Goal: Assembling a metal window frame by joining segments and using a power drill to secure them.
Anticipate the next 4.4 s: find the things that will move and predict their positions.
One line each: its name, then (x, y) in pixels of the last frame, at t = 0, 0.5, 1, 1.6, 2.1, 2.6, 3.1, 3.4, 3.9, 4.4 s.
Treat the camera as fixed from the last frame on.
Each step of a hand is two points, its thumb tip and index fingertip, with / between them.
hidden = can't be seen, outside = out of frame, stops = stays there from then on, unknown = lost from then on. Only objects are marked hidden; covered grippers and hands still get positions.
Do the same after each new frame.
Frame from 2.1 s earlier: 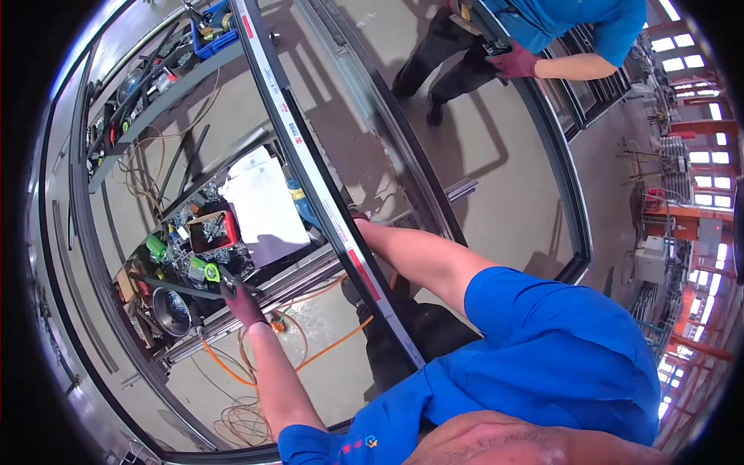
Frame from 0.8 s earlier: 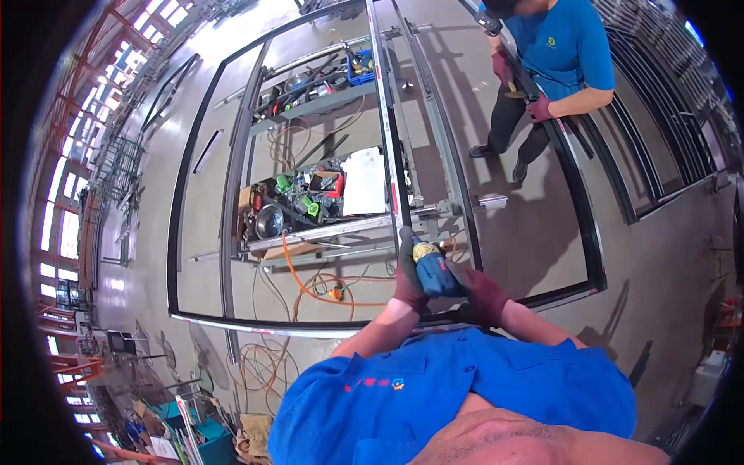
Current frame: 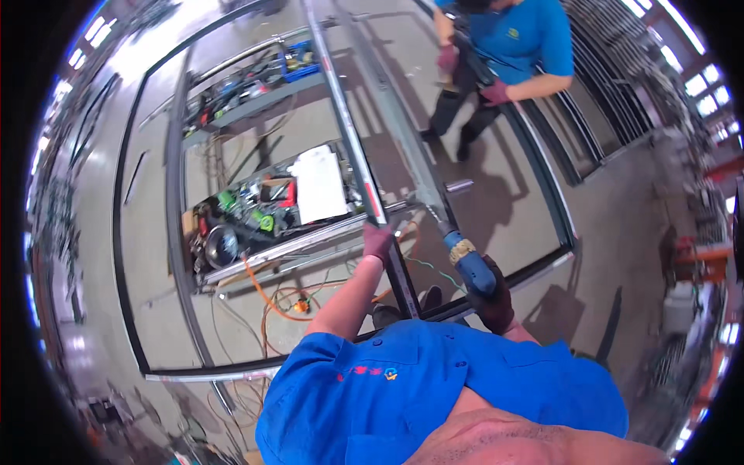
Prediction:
blue corded power drill: (471, 266) (463, 277) (459, 282) (434, 222) (394, 112) (375, 121) (375, 118) stops
left hand: (393, 220)/(372, 221) (379, 200)/(360, 199) (368, 204)/(345, 192) (350, 211)/(333, 200) (331, 158)/(311, 154) (325, 161)/(310, 158) (325, 161)/(308, 157) stops
right hand: (472, 294)/(484, 259) (461, 311)/(481, 273) (457, 313)/(478, 280) (444, 250)/(447, 220) (410, 101)/(395, 106) (387, 106)/(376, 116) (391, 103)/(378, 107) (391, 103)/(377, 108) (388, 100)/(377, 109) (384, 92)/(375, 102)

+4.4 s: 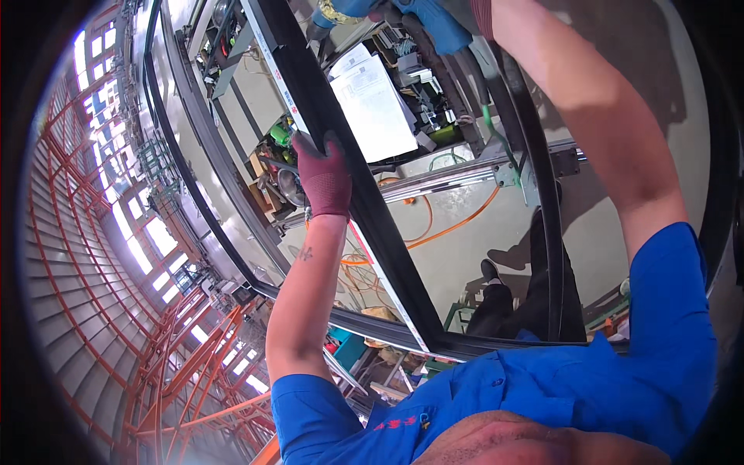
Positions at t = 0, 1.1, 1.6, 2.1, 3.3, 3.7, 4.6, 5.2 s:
blue corded power drill: (389, 7) (399, 12) (401, 12) (399, 10) (396, 8) (395, 10) (420, 16) (413, 20)
right hand: outside outside/(385, 2) outside outside/(381, 1) outside/(386, 6) outside/(390, 12) outside outside

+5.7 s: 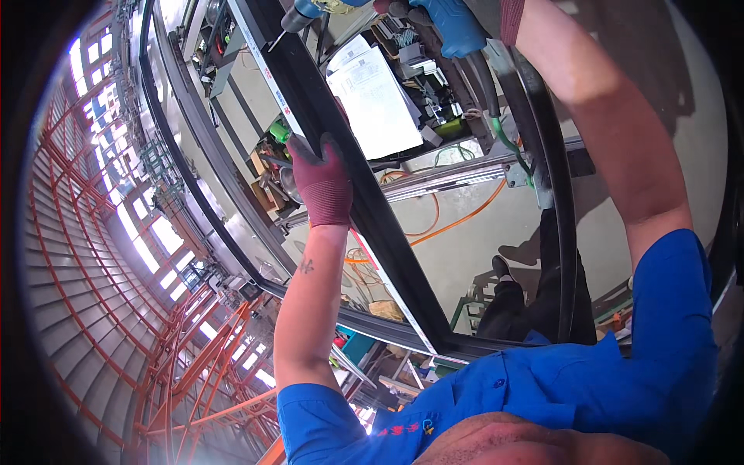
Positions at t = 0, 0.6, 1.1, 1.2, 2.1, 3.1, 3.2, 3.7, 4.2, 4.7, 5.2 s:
blue corded power drill: (413, 6) (466, 9) (420, 9) outside outside outside outside outside (400, 85) (433, 68) (422, 150)
left hand: (327, 136)/(300, 134) (335, 131)/(308, 126) (332, 133)/(306, 130) (338, 129)/(311, 125) (343, 125)/(324, 127) (344, 123)/(320, 123) (343, 124)/(320, 124) (340, 120)/(325, 122) (343, 121)/(325, 122) (352, 122)/(326, 114) (349, 100)/(327, 97)
right hand: outside outside outside outside outside outside outside outside (415, 109)/(402, 80) (455, 116)/(438, 97) (486, 299)/(486, 276)

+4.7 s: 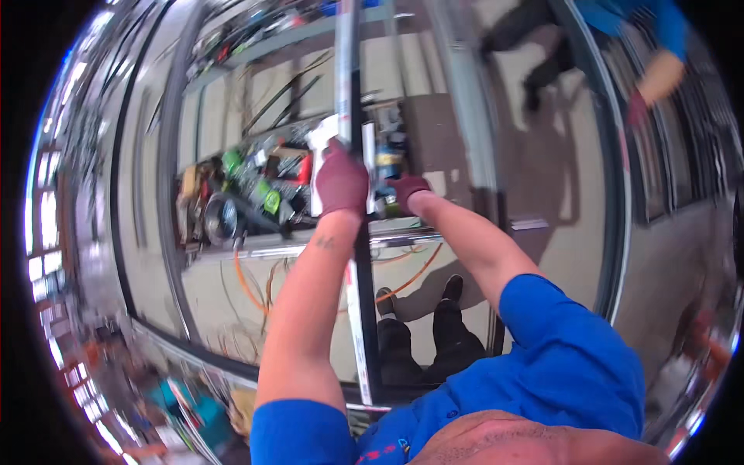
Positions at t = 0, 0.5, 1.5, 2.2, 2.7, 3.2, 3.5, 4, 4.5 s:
blue corded power drill: (391, 157) (387, 204) (387, 204) (387, 204) (387, 204) (387, 204) (387, 204) (387, 204) hidden
orange air hose: (337, 312) (337, 312) (337, 312) (337, 312) (318, 321) (298, 279) (272, 372) (232, 336) (233, 330)
left hand: (351, 163)/(332, 149) (353, 146)/(329, 140) (327, 364)/(319, 362) (334, 374)/(331, 368) (336, 385)/(333, 380) (338, 386)/(332, 381) (339, 385)/(332, 381) (266, 335)/(243, 318) (245, 329)/(227, 315)
right hand: (393, 199)/(382, 183) (432, 327)/(434, 303) (457, 413)/(461, 395) (436, 341)/(438, 327) (442, 231)/(450, 217) (409, 301)/(407, 301) (398, 313)/(388, 303) (381, 347)/(382, 349) (446, 299)/(451, 288)

